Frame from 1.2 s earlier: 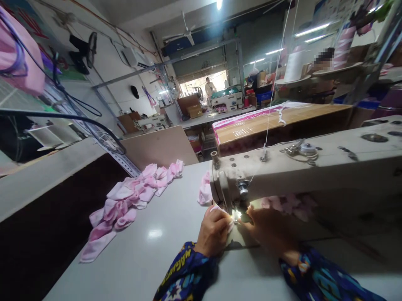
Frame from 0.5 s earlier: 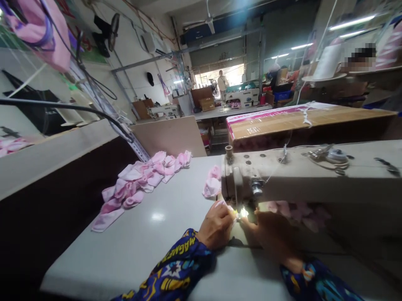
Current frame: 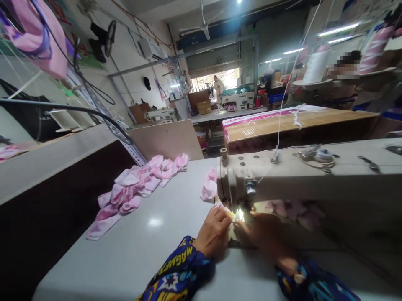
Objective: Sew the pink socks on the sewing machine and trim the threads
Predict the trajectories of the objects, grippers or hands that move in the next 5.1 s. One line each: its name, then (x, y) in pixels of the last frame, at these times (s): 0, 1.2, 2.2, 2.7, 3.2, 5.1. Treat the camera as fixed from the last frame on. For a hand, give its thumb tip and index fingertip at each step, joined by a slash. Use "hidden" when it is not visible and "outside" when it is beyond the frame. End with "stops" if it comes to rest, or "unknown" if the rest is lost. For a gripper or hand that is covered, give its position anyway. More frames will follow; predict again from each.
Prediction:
pink and white sock: (229, 213) (226, 217) (230, 216) (230, 220) (223, 204) (228, 213)
metal tweezers: hidden (232, 246) (222, 252) (225, 256) (230, 250) hidden
left hand: (226, 224)/(237, 224) (223, 218)/(226, 213) (231, 224)/(234, 225) unknown
right hand: (242, 219)/(250, 223) (234, 235)/(230, 233) (236, 243)/(230, 240) (241, 248)/(231, 242) (244, 242)/(232, 234) (233, 228)/(231, 233)

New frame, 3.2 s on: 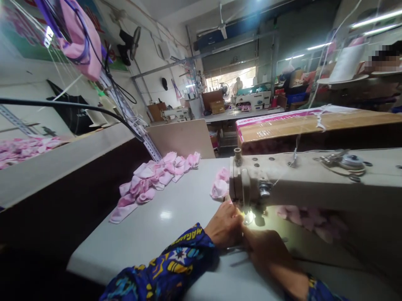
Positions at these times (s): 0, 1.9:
pink and white sock: (231, 204) (237, 213)
right hand: (251, 244)/(239, 235) (241, 229)/(238, 233)

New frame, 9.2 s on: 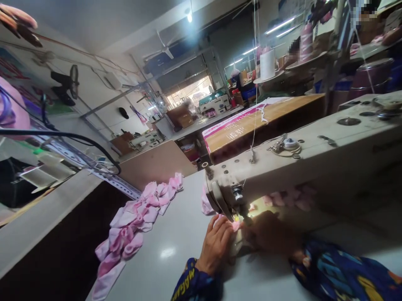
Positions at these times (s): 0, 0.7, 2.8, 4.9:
pink and white sock: (231, 225) (228, 224) (225, 219) (225, 220)

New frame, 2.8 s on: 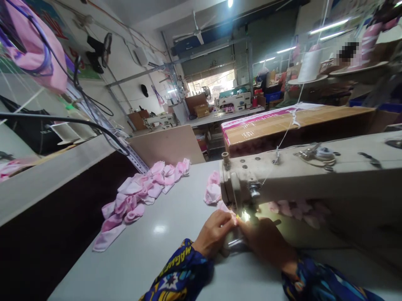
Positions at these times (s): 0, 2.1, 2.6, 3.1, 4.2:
metal tweezers: (236, 243) (238, 249) (241, 253) hidden (241, 248)
right hand: (248, 226)/(237, 221) (242, 227)/(237, 230) (247, 230)/(240, 233) unknown

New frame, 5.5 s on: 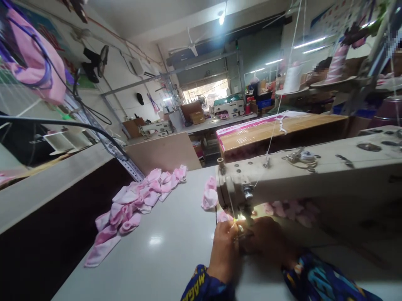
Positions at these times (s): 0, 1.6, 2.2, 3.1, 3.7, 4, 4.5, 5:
pink and white sock: (225, 217) (219, 224) (214, 268) (221, 285) (224, 293) (226, 296) (227, 288) (226, 294)
metal tweezers: hidden hidden (255, 245) (244, 255) (244, 258) (243, 261) (244, 258) outside
right hand: (244, 234)/(244, 235) (242, 236)/(238, 235) (244, 267)/(235, 247) (225, 269)/(230, 279) (224, 283)/(231, 278) (222, 277)/(230, 282) (226, 266)/(238, 282) (227, 295)/outside

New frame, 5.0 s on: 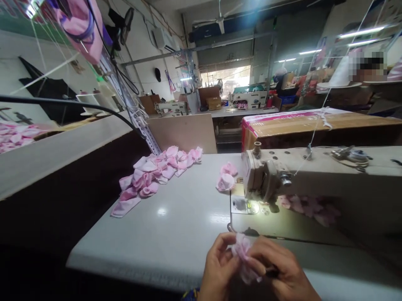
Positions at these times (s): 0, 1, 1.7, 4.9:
pink and white sock: (246, 258) (255, 285) (256, 295) (252, 272)
metal tweezers: (271, 269) (274, 267) (275, 273) outside
left hand: (245, 253)/(238, 241) (259, 283)/(266, 297) (265, 297)/outside unknown
right hand: (249, 258)/(251, 272) (254, 267)/(247, 265) (258, 269)/(256, 268) (273, 296)/(261, 287)

